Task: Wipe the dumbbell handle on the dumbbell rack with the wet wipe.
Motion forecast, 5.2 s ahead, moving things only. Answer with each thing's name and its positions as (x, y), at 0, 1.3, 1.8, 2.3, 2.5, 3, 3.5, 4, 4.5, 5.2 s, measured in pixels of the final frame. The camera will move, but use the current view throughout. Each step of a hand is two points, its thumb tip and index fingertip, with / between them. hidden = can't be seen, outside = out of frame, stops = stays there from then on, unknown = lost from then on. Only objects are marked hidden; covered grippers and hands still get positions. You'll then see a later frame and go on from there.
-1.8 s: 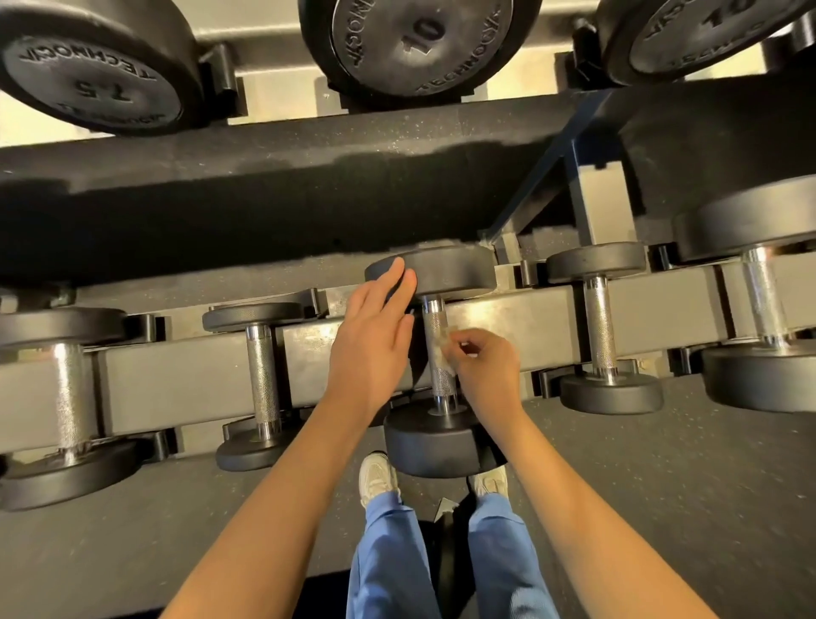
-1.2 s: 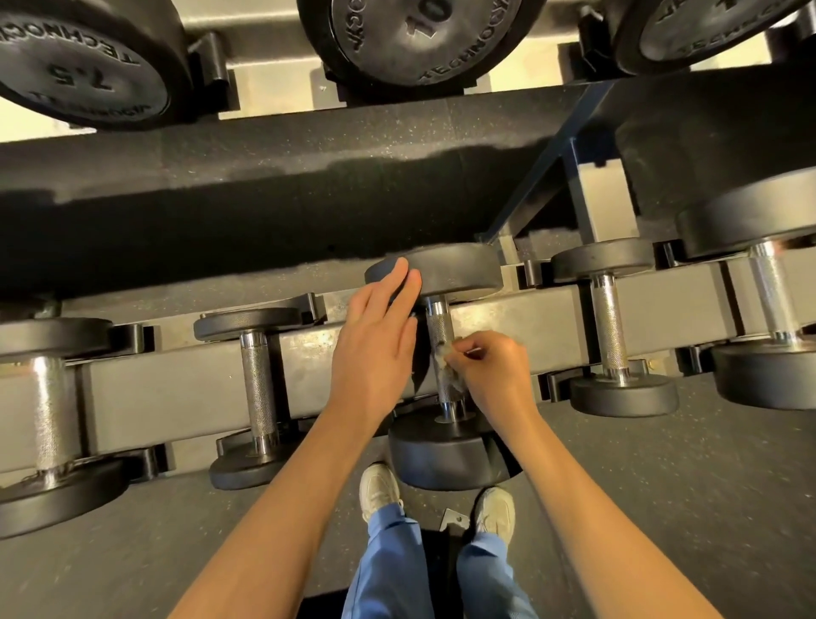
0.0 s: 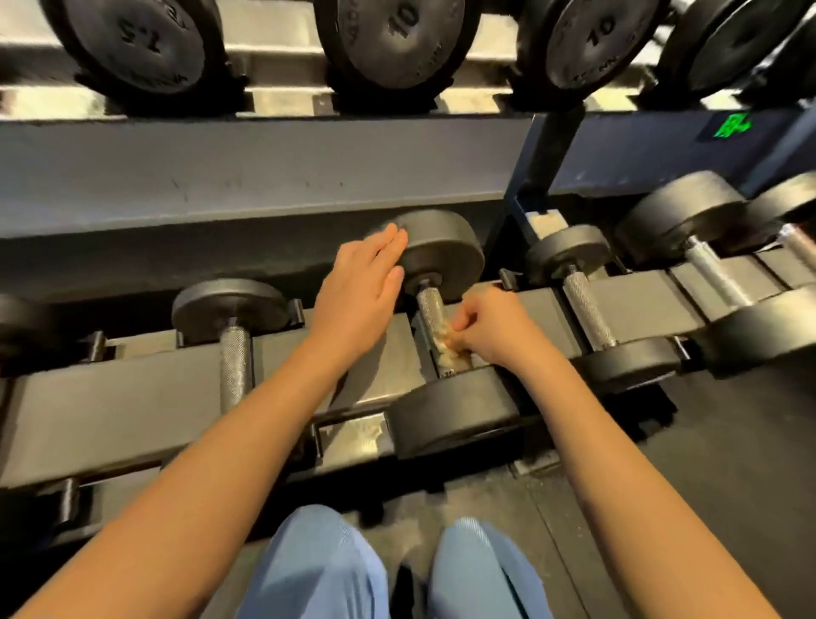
crumpled wet wipe: (445, 342) (430, 311) (446, 320) (415, 304) (428, 314) (439, 343) (440, 353) (448, 345) (415, 366) (239, 342)
left hand: (397, 263)/(401, 226) (394, 268)/(395, 225) (422, 332)/(427, 289) (415, 296)/(414, 280) (431, 317)/(430, 302) (439, 336)/(438, 321) (439, 351)/(432, 334) (453, 338)/(450, 325) (413, 364)/(414, 354) (232, 338)/(232, 325)
right hand: (454, 339)/(458, 341) (429, 311)/(432, 315) (446, 311)/(453, 303) (473, 311)/(465, 316) (476, 306)/(479, 334) (476, 309)/(486, 338) (485, 318)/(486, 342) (484, 322)/(484, 347) (475, 327)/(469, 351) (303, 375)/(308, 363)

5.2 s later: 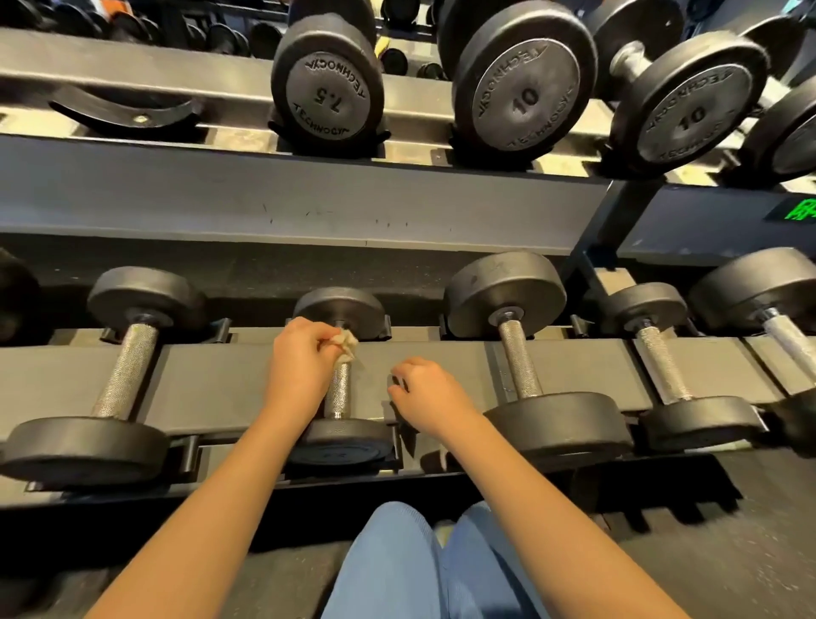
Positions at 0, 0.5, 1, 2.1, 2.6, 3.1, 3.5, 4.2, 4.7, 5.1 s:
crumpled wet wipe: (344, 343) (345, 346) (345, 353) (339, 361) (344, 361) (348, 350) (342, 334) (332, 355) (330, 384) (314, 380)
left hand: (340, 338)/(340, 327) (348, 347)/(343, 337) (350, 350)/(343, 349) (340, 360)/(340, 357) (346, 359)/(346, 352) (311, 312)/(312, 284) (310, 315)/(311, 286) (308, 317)/(311, 288) (309, 323)/(308, 287) (213, 350)/(220, 315)
right hand: (392, 382)/(393, 373) (389, 396)/(391, 371) (384, 380)/(393, 369) (386, 384)/(392, 368) (357, 360)/(349, 343) (349, 340)/(347, 338) (340, 319)/(340, 322) (334, 356)/(335, 347) (330, 379)/(332, 374) (309, 367)/(313, 373)

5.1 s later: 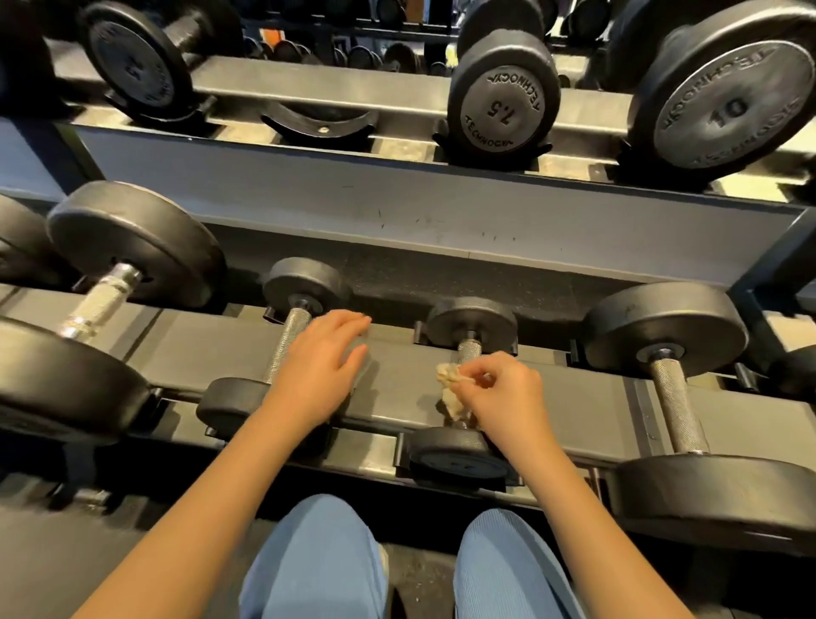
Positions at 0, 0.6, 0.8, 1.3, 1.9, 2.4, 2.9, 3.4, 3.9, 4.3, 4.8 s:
crumpled wet wipe: (451, 387) (306, 327) (305, 317) (293, 320) (287, 317) (271, 361) (281, 343) (294, 341) (292, 322) (278, 352) (287, 316)
left hand: (364, 342)/(370, 310) (261, 333)/(263, 318) (266, 330)/(267, 320) (248, 329)/(258, 320) (236, 330)/(250, 325) (233, 333)/(246, 328) (230, 333)/(242, 323) (233, 333)/(243, 323) (239, 333)/(248, 323) (276, 341)/(280, 321) (280, 316)/(289, 314)
right hand: (448, 374)/(452, 380) (306, 316)/(307, 315) (304, 310)/(305, 307) (296, 312)/(297, 306) (289, 313)/(291, 311) (269, 353)/(273, 351) (286, 337)/(287, 341) (305, 329)/(302, 336) (301, 316)/(297, 313) (282, 339)/(270, 334) (317, 310)/(323, 270)

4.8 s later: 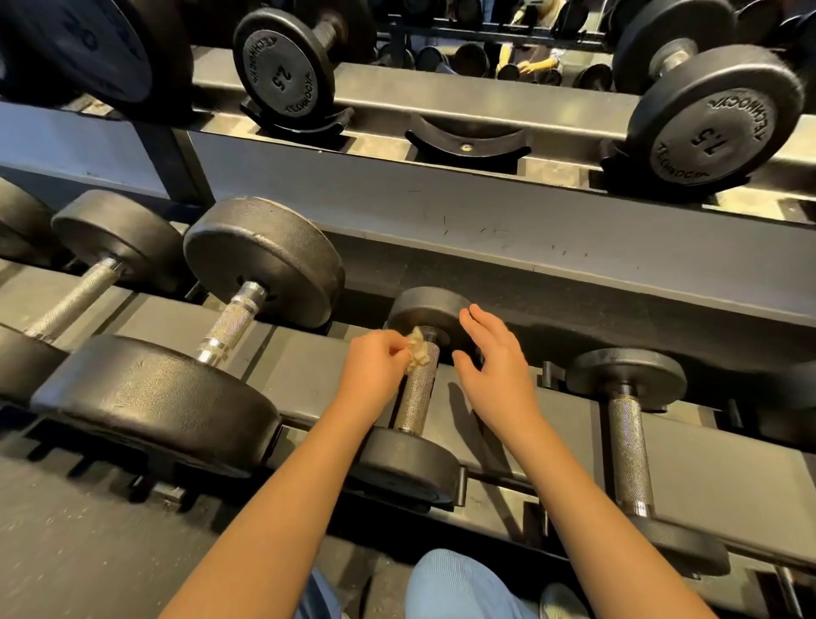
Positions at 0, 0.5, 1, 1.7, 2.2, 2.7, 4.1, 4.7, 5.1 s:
crumpled wet wipe: (416, 348) (417, 379) (409, 386) (310, 337) (234, 298) (239, 304) (215, 334) (210, 335) (213, 344)
left hand: (410, 348)/(417, 347) (420, 377)/(405, 393) (412, 392)/(391, 401) (309, 343)/(294, 354) (241, 300)/(225, 307) (236, 305)/(223, 316) (217, 337)/(203, 338) (218, 328)/(209, 328) (209, 343)/(202, 344)
right hand: (456, 348)/(463, 304) (458, 346)/(462, 304) (457, 351)/(462, 305) (404, 336)/(416, 294) (280, 251)/(284, 207) (283, 257)/(294, 218) (256, 228)/(262, 192) (257, 229)/(263, 193) (266, 240)/(270, 198)

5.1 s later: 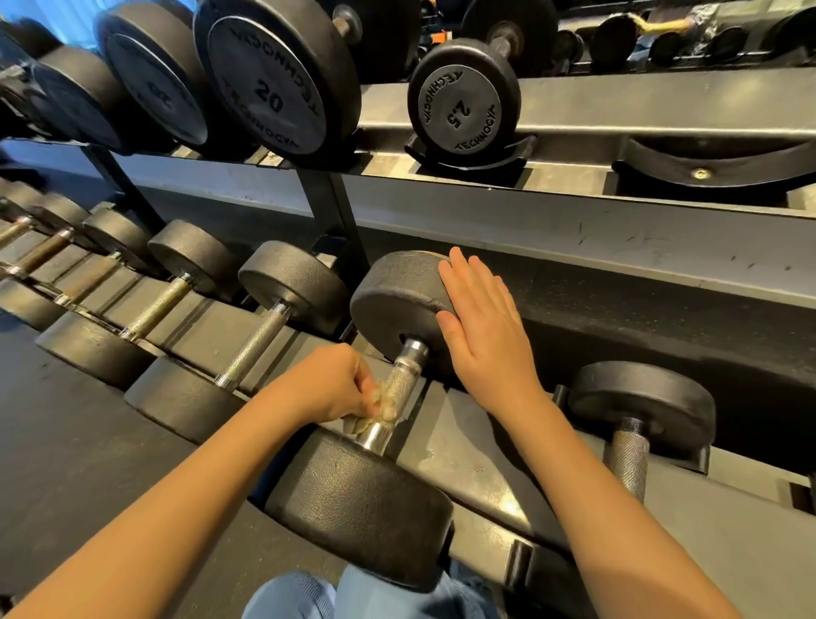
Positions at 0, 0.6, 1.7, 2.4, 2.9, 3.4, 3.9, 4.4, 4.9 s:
crumpled wet wipe: (379, 411) (374, 428) (412, 358) (383, 408) (389, 392) (402, 360) (380, 385) (272, 336) (261, 325)
left hand: (375, 410)/(368, 410) (374, 429)/(365, 421) (352, 381)/(341, 338) (348, 386)/(333, 346) (342, 391)/(332, 346) (344, 388)/(329, 346) (330, 384)/(319, 340) (215, 362)/(206, 353) (205, 338)/(211, 319)
right hand: (444, 307)/(443, 255) (441, 305)/(445, 258) (411, 367)/(422, 370) (391, 414)/(386, 403) (392, 397)/(389, 386) (400, 377)/(402, 365) (378, 386)/(389, 388) (267, 334)/(264, 313) (266, 335)/(266, 331)

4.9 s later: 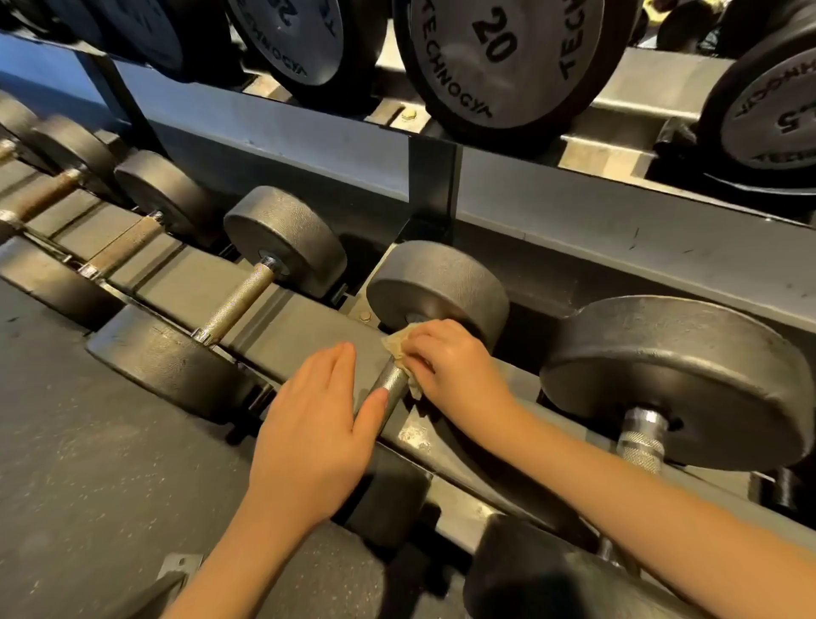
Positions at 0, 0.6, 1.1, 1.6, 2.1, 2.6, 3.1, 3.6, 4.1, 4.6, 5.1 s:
crumpled wet wipe: (402, 350) (401, 357) (398, 361) (389, 370) (382, 375) (387, 381) (401, 316) (393, 357) (386, 377) (385, 354) (378, 364)
left hand: (385, 387)/(350, 342) (343, 362)/(323, 325) (342, 364)/(333, 335) (320, 366)/(312, 341) (318, 383)/(320, 382) (318, 383)/(327, 384) (323, 379)/(326, 389) (322, 382)/(313, 379) (326, 380)/(323, 378) (324, 377)/(312, 363) (323, 380)/(312, 377)
right hand: (408, 363)/(409, 358) (407, 370)/(399, 357) (398, 372)/(397, 360) (391, 382)/(393, 367) (382, 380)/(378, 369) (388, 383)/(377, 370) (421, 344)/(417, 330) (407, 371)/(395, 359) (390, 372)/(368, 360) (397, 366)/(389, 352) (385, 363)/(375, 360)

